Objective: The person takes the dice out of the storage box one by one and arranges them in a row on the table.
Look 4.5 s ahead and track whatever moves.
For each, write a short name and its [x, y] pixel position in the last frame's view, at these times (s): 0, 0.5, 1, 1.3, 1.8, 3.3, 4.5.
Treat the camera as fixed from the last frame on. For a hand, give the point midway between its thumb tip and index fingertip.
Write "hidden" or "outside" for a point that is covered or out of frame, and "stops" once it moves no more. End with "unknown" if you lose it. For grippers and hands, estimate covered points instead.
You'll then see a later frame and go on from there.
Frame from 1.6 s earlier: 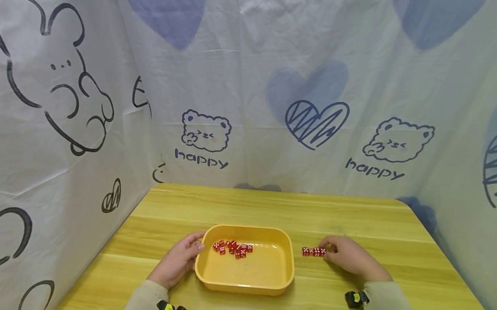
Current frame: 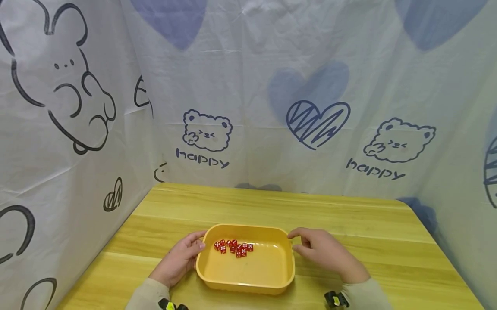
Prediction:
red die with white pips: [250, 247] [250, 247] [250, 247] [250, 247] [250, 246] [254, 246] [281, 230]
right hand: [286, 238] [270, 236] [255, 236] [251, 237] [248, 243] [250, 242] [276, 227]

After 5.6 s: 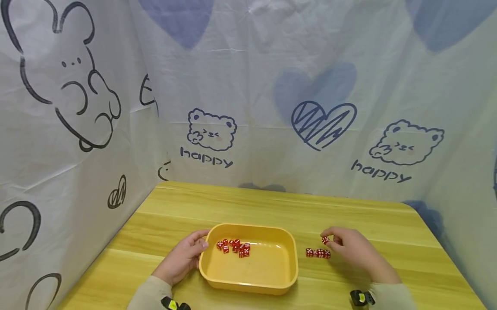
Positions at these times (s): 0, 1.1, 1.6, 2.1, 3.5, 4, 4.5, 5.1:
red die with white pips: [325, 240] [333, 254] [333, 254] hidden hidden hidden [333, 255] [333, 255]
right hand: [317, 235] [324, 250] [324, 251] [321, 248] [285, 240] [269, 241] [257, 243] [248, 245]

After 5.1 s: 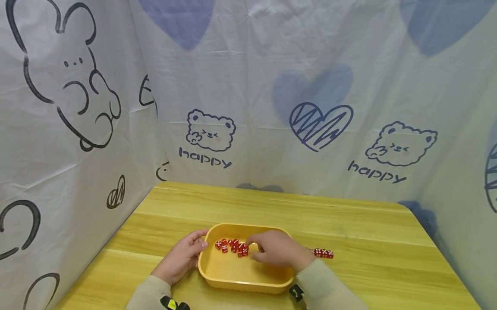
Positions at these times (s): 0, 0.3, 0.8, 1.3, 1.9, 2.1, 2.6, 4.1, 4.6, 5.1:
red die with white pips: [245, 246] [245, 246] [247, 248] [251, 258] [252, 252] [256, 249] [274, 241] [336, 247] [338, 253] [336, 254]
right hand: [246, 245] [245, 244] [247, 247] [249, 253] [248, 248] [253, 245] [270, 237] [328, 244] [329, 250] [327, 251]

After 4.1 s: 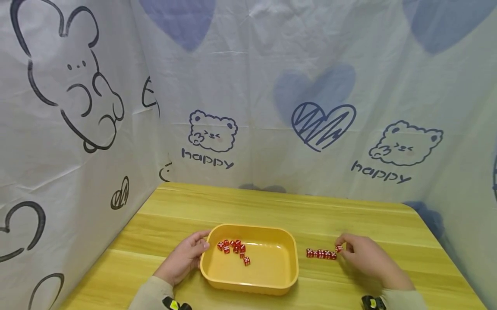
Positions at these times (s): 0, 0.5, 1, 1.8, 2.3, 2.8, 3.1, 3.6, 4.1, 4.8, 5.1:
right hand: [331, 245] [332, 251] [330, 252] [319, 248] [302, 243] [286, 242] [278, 241] [259, 244] [245, 252] [245, 260] [245, 260]

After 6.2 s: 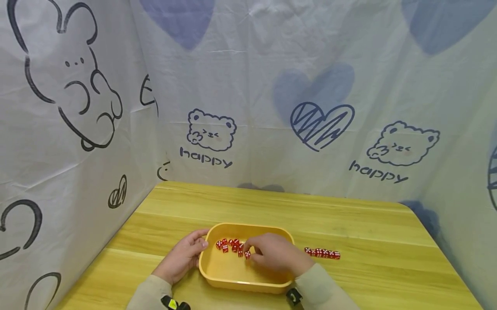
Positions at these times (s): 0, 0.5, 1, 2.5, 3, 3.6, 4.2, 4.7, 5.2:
red die with white pips: [248, 255] [261, 248] [280, 240] [339, 241] [343, 252] [342, 255] hidden hidden hidden
right hand: [245, 250] [258, 243] [276, 236] [332, 237] [335, 248] [334, 251] [326, 246] [315, 242] [301, 242]

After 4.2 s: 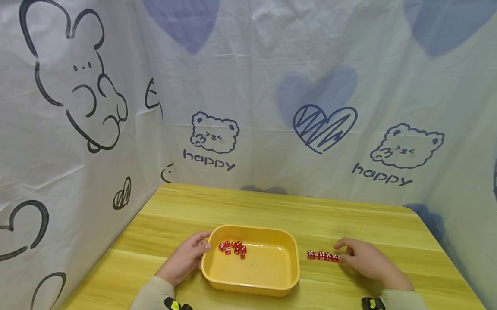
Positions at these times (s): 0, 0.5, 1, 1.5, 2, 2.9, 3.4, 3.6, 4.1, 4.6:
right hand: [329, 249] [317, 244] [303, 245] [290, 243] [272, 238] [241, 232] [242, 242] [244, 244] [247, 250] [246, 248]

